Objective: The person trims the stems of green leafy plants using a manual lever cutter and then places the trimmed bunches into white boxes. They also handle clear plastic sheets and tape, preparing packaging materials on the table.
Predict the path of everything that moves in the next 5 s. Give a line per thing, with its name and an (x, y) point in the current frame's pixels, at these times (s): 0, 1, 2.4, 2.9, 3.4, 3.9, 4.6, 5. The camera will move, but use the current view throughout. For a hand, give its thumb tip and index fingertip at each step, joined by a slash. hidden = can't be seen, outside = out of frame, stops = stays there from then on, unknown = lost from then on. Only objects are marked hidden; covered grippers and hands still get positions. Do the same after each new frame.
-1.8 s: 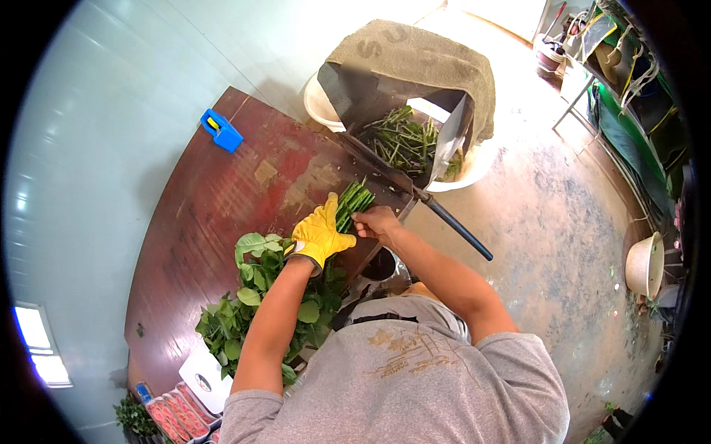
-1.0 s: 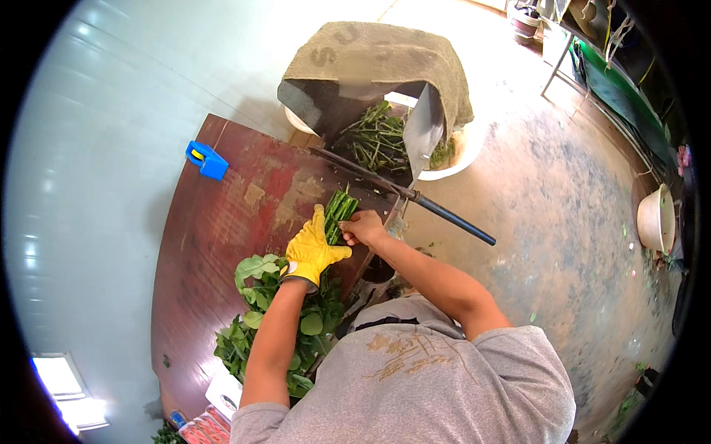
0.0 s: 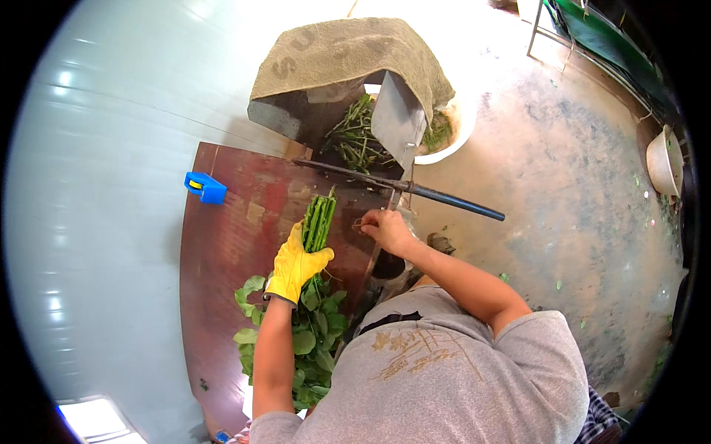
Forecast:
bunch of roses in white cardboard wrap: (300, 333) (293, 349) (287, 354) (288, 353) (287, 354) (286, 354) (292, 357) (290, 370)
rubber band: (358, 226) hidden (373, 213) (368, 225) (363, 244) (361, 261) (367, 266) (352, 269)
yellow work glove: (295, 264) (309, 287) (320, 287) (322, 286) (323, 284) (324, 285) (340, 279) (358, 309)
left hand: (329, 251)/(303, 222) (346, 269)/(309, 231) (347, 265)/(323, 235) (349, 264)/(324, 234) (349, 263)/(325, 234) (355, 264)/(328, 237) (361, 262)/(341, 235) (379, 292)/(365, 263)
right hand: (365, 228)/(365, 224) (331, 232)/(326, 229) (380, 220)/(382, 215) (375, 243)/(374, 236) (369, 257)/(368, 252) (361, 290)/(362, 286) (362, 295)/(374, 298) (332, 274)/(348, 266)

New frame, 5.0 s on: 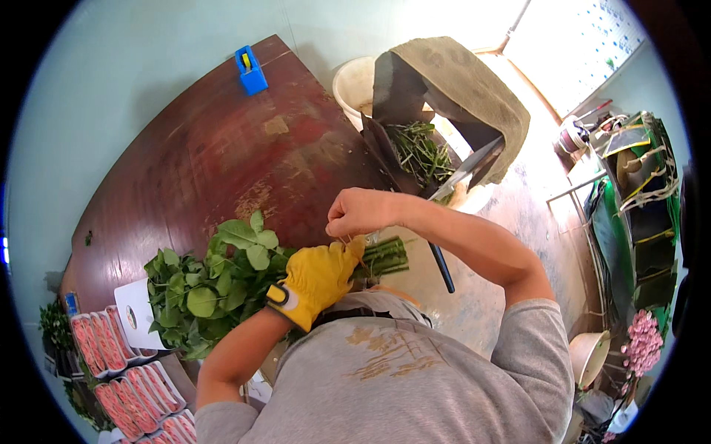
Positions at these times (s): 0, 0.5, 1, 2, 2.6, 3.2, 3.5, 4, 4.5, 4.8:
bunch of roses in white cardboard wrap: (211, 291) (187, 267) (200, 260) (213, 281) (218, 287) (220, 289) stops
rubber band: (349, 241) (312, 213) (315, 201) (356, 229) (383, 263) (390, 280) (391, 280) (391, 281) (380, 286) (377, 284)
yellow work glove: (318, 277) (265, 232) (272, 221) (315, 250) (321, 287) (326, 295) (325, 295) (325, 295) (326, 296) (322, 291)
left hand: (347, 276)/(355, 244) (312, 229)/(310, 185) (314, 211)/(313, 173) (339, 237)/(346, 206) (347, 275)/(366, 247) (353, 284)/(370, 262) (352, 282)/(370, 262) (351, 285)/(371, 261) (352, 285)/(369, 261) (353, 281)/(367, 257)
right hand: (330, 232)/(345, 236) (323, 216)/(322, 220) (329, 198)/(319, 206) (361, 245)/(374, 259) (389, 231)/(405, 239) (395, 253)/(417, 256) (400, 256)/(422, 260) (398, 257)/(419, 261) (361, 264)/(376, 269) (353, 262)/(361, 269)

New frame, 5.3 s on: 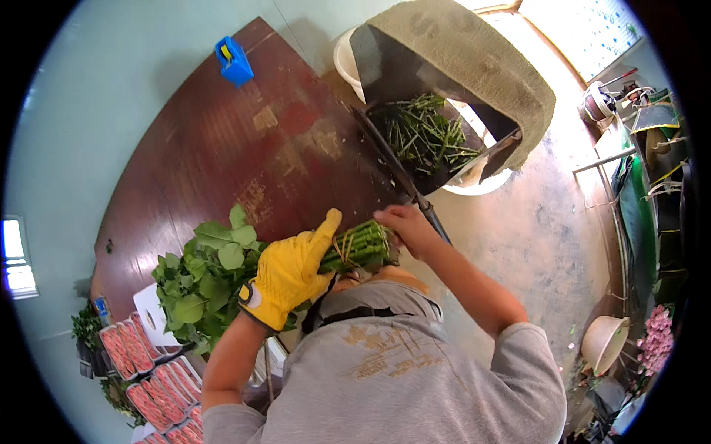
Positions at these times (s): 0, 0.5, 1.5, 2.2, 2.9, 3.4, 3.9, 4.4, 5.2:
bunch of roses in white cardboard wrap: (211, 286) (236, 233) (214, 220) (250, 169) (268, 161) (275, 148) stops
rubber band: (344, 250) (304, 116) hidden hidden hidden hidden hidden hidden hidden
yellow work glove: (291, 272) (270, 138) (159, 286) (204, 244) (201, 254) hidden hidden hidden (208, 247)
left hand: (329, 269)/(334, 212) (304, 146)/(296, 103) (164, 266)/(170, 257) (203, 220)/(210, 207) (197, 226)/(210, 218) (225, 180)/(242, 174) (247, 146)/(265, 146) (211, 176)/(233, 173) (206, 220)/(216, 211)
right hand: (376, 217)/(383, 228) (403, 247)/(402, 259) (227, 298)/(239, 290) (277, 236)/(285, 221) (332, 274)/(333, 267) (348, 233)/(351, 235) (336, 239)/(340, 236) (339, 244)/(343, 238) (371, 250)/(377, 244)

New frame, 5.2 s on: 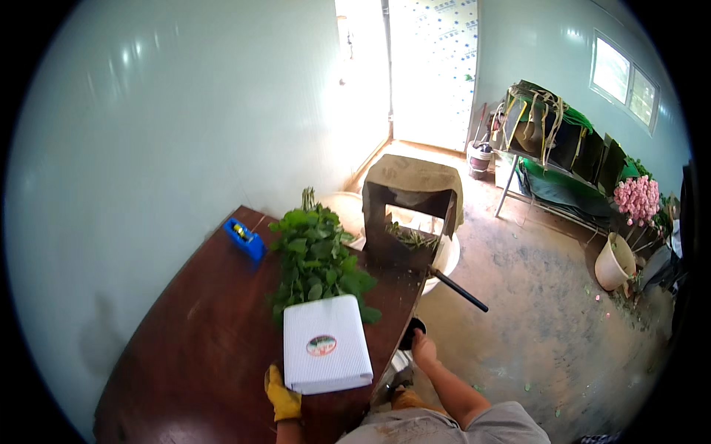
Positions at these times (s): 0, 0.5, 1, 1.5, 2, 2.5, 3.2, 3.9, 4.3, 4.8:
black marker with red cap: hidden (438, 346) (384, 397) (389, 397) (387, 377) (389, 370) (389, 371) (394, 394) (385, 398) (413, 387)
yellow work glove: (281, 395) (302, 408) (337, 430) (341, 435) (327, 424) (326, 423) (325, 425) (333, 427) (336, 430) (346, 422)
left hand: (273, 368)/(279, 360) (307, 384)/(306, 377) (369, 416)/(354, 401) (377, 430)/(377, 416) (347, 415)/(349, 405) (346, 414)/(347, 404) (343, 413)/(345, 405) (357, 411)/(349, 401) (367, 415)/(357, 402) (373, 411)/(371, 403)
right hand: (414, 337)/(415, 332) (457, 339)/(456, 343) (396, 376)/(399, 377) (385, 386)/(386, 391) (381, 377)/(381, 372) (378, 370)/(378, 365) (382, 370)/(382, 365) (389, 390)/(387, 391) (379, 392)/(380, 396) (412, 380)/(412, 385)

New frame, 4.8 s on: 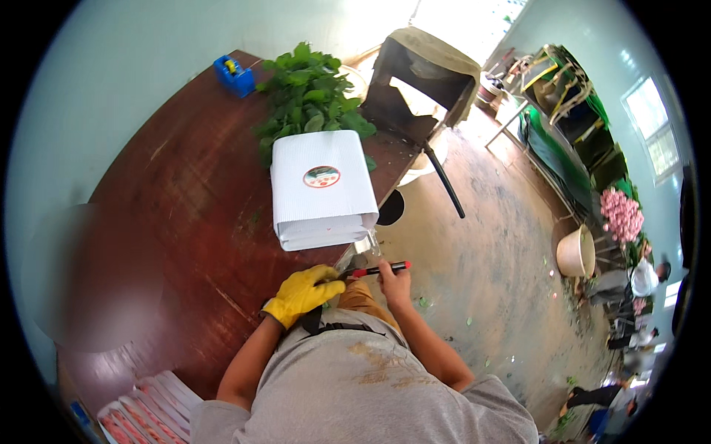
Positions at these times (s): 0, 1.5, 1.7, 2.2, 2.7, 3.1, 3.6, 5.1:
bunch of roses in white cardboard wrap: (314, 131) (316, 133) (301, 116) (59, 292) hidden hidden outside hidden
yellow work glove: (303, 293) (281, 149) (263, 140) hidden hidden hidden hidden (330, 392)
left hand: (337, 284)/(335, 275) (294, 114)/(292, 121) (277, 103)/(277, 108) unknown
right hand: (380, 260)/(378, 267) (292, 117)/(289, 117) (261, 110)/(257, 109) (117, 202)/(116, 194) (64, 368)/(66, 365) unknown

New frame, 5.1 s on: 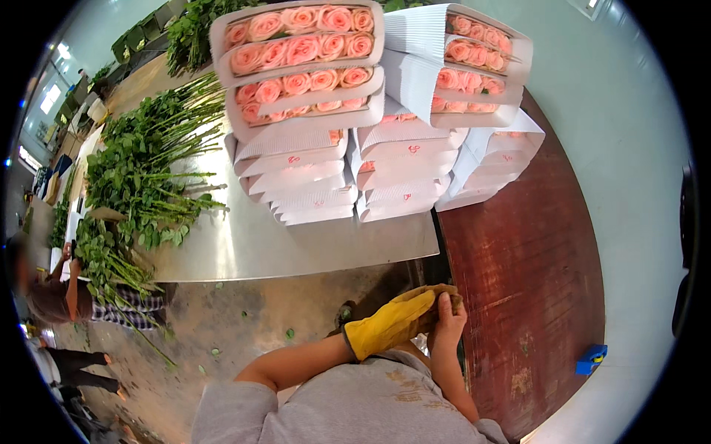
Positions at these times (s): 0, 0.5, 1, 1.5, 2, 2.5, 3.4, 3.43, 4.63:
yellow work glove: (398, 320) (433, 328) (471, 315) (379, 265) (306, 237) stops
left hand: (428, 299)/(447, 291) (465, 320)/(483, 304) (407, 325)/(405, 303) (356, 294)/(350, 256) (287, 240)/(335, 216) (420, 279)/(426, 247) (484, 339)/(495, 337) (483, 339)/(494, 337) unknown
right hand: (447, 292)/(442, 288) (491, 295)/(484, 294) (515, 302)/(508, 298) (431, 253)/(428, 241) (457, 314)/(455, 311) (456, 327)/(454, 323) (403, 404)/(399, 401) (391, 403)/(387, 400) (339, 416)/(337, 412)

